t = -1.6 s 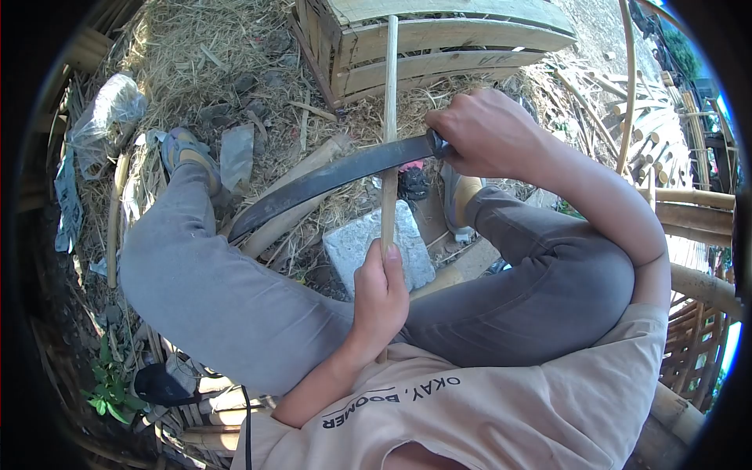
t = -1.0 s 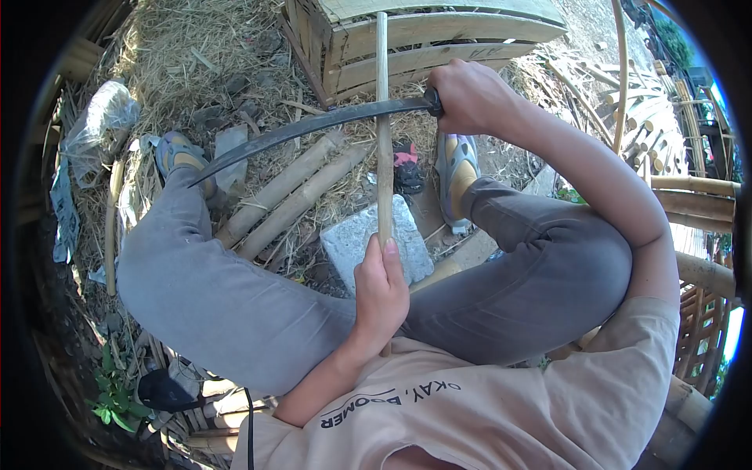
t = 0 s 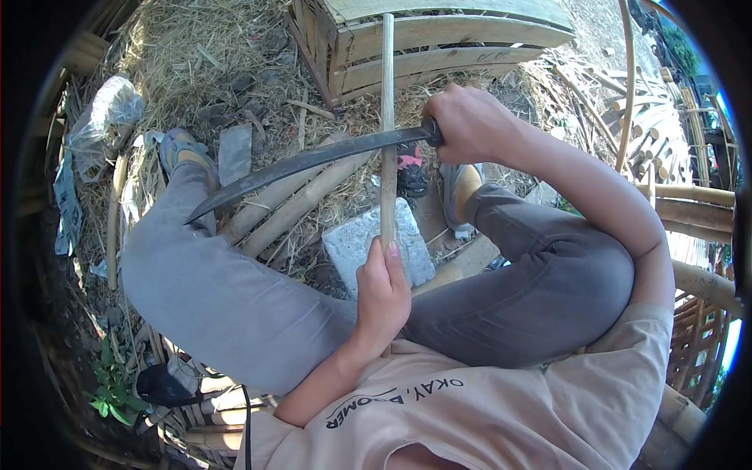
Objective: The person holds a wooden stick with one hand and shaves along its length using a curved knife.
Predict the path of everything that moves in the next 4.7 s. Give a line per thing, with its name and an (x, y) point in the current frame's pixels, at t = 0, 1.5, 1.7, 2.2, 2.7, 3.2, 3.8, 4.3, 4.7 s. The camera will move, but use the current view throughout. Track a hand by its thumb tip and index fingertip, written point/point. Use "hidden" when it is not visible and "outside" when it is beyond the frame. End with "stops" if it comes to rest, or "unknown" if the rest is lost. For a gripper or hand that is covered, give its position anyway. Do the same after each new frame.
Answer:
long curved knife: (323, 154) (323, 149) (325, 149) (346, 73) (325, 148) (328, 115) (316, 140) (325, 130) (350, 53)
right hand: (451, 139)/(445, 128) (448, 129)/(443, 118) (450, 126)/(446, 114) (472, 100)/(462, 91) (445, 125)/(441, 113) (450, 104)/(446, 92) (445, 130)/(435, 114) (448, 110)/(444, 98) (466, 92)/(458, 81)

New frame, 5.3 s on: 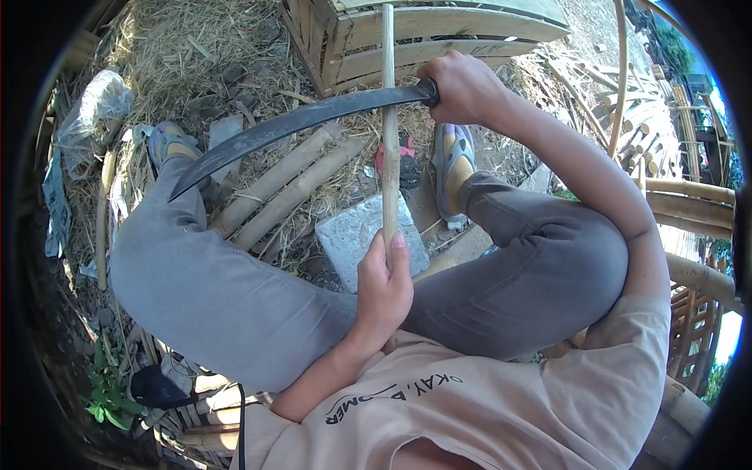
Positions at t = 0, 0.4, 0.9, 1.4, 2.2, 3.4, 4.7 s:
long curved knife: (315, 113) (350, 38) (310, 129) (327, 68) (315, 136) (317, 89) (368, 19)
right hand: (444, 103)/(436, 91) (462, 81)/(460, 71) (441, 115)/(433, 103) (453, 86)/(449, 74) (446, 113)/(433, 100) (452, 97)/(443, 85) (474, 67)/(469, 58)

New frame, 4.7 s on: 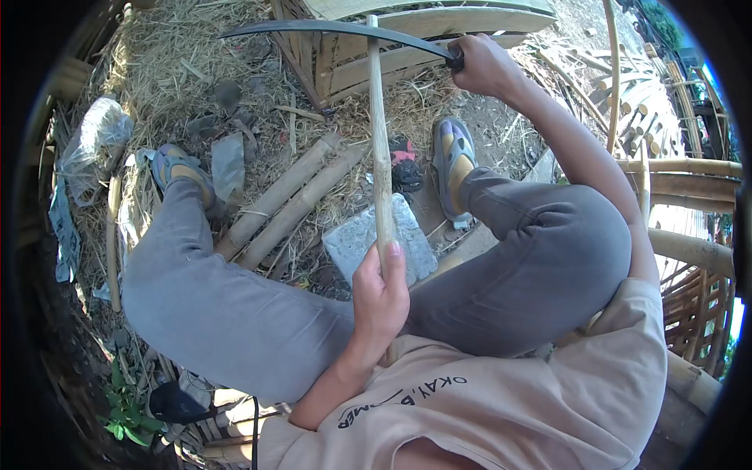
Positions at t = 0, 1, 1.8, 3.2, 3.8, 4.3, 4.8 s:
pale wooden stick: (383, 194) (382, 188) (384, 187) (389, 179) (403, 174) (390, 179) (365, 198)
long curved knife: (353, 28) (318, 116) (320, 74) (315, 33) outside outside outside
left hand: (393, 244)/(401, 264) (414, 255)/(392, 258) (410, 252)/(388, 256) (391, 251)/(388, 265) (398, 253)/(396, 269) (398, 247)/(397, 261) (370, 250)/(382, 268)
right hand: (462, 66)/(457, 57) (446, 97)/(426, 82) (447, 82)/(435, 62) (443, 70)/(439, 64) (484, 37)/(495, 38) (474, 37)/(494, 47) (450, 53)/(483, 49)

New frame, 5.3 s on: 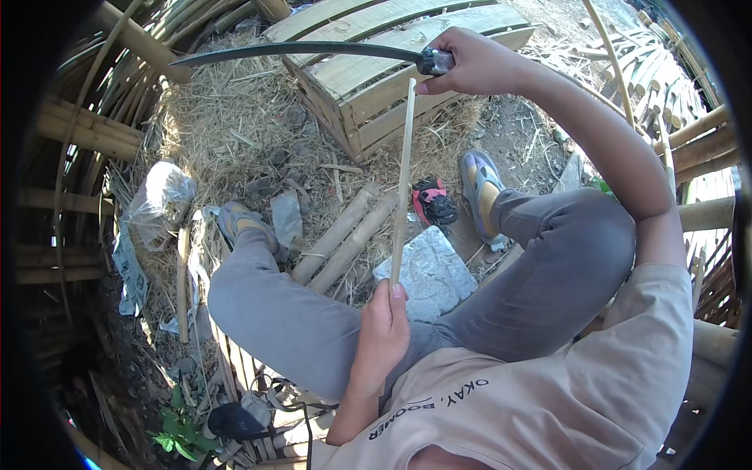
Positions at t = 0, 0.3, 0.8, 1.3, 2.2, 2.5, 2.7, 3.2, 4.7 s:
pale wooden stick: (401, 229) (376, 211) (378, 207) (381, 211) (388, 208) (394, 210) (392, 218) (395, 218) (393, 212)
long curved knife: (323, 47) (322, 91) (336, 157) (346, 179) (345, 152) (337, 133) (341, 143) (342, 153) (337, 182)
left hand: (398, 286)/(401, 298) (381, 270)/(383, 285) (391, 251)/(391, 262) (399, 259)/(389, 265) (409, 254)/(412, 267) (387, 266)/(417, 277) (373, 264)/(408, 287) (395, 265)/(409, 289) (395, 262)/(408, 285)
right hand: (418, 91)/(436, 76) (415, 109)/(435, 94) (421, 152)/(428, 138) (422, 159)/(434, 147) (422, 154)/(439, 136) (416, 148)/(434, 131) (420, 152)/(434, 133) (422, 161)/(431, 143) (420, 169)/(436, 157)

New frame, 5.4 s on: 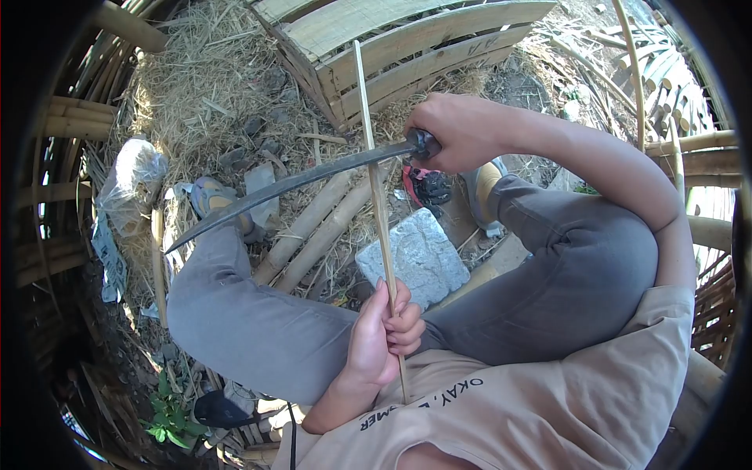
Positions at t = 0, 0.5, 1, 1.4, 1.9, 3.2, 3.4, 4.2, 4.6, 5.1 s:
long curved knife: (305, 177) (301, 173) (304, 181) (313, 177) (311, 188) (323, 91) (297, 142) (304, 190) (310, 124) (318, 80)
right hand: (425, 160)/(434, 146) (420, 170)/(434, 152) (426, 157)/(433, 147) (447, 137)/(449, 130) (443, 149)/(442, 143) (441, 107)/(443, 97) (409, 145)/(412, 124) (428, 133)/(420, 120) (441, 102)/(431, 92) (444, 100)/(438, 93)

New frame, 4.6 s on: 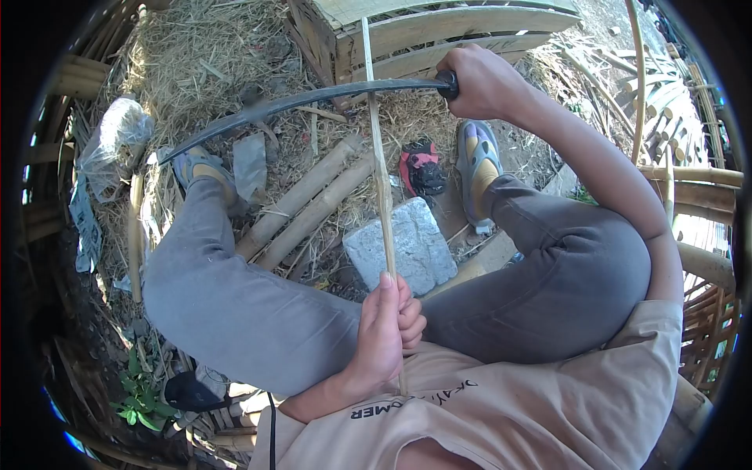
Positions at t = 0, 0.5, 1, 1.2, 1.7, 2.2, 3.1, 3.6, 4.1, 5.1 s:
long curved knife: (320, 94) (336, 49) (307, 159) (299, 163) (309, 104) (343, 49) (314, 92) (315, 119) (331, 55) (317, 91)
right hand: (462, 94)/(453, 81) (466, 92)/(459, 83) (449, 127)/(441, 115) (442, 118)/(435, 107) (450, 94)/(447, 86) (472, 76)/(467, 64) (450, 93)/(444, 79) (457, 109)/(450, 99) (464, 82)/(458, 73) (455, 87)/(448, 74)

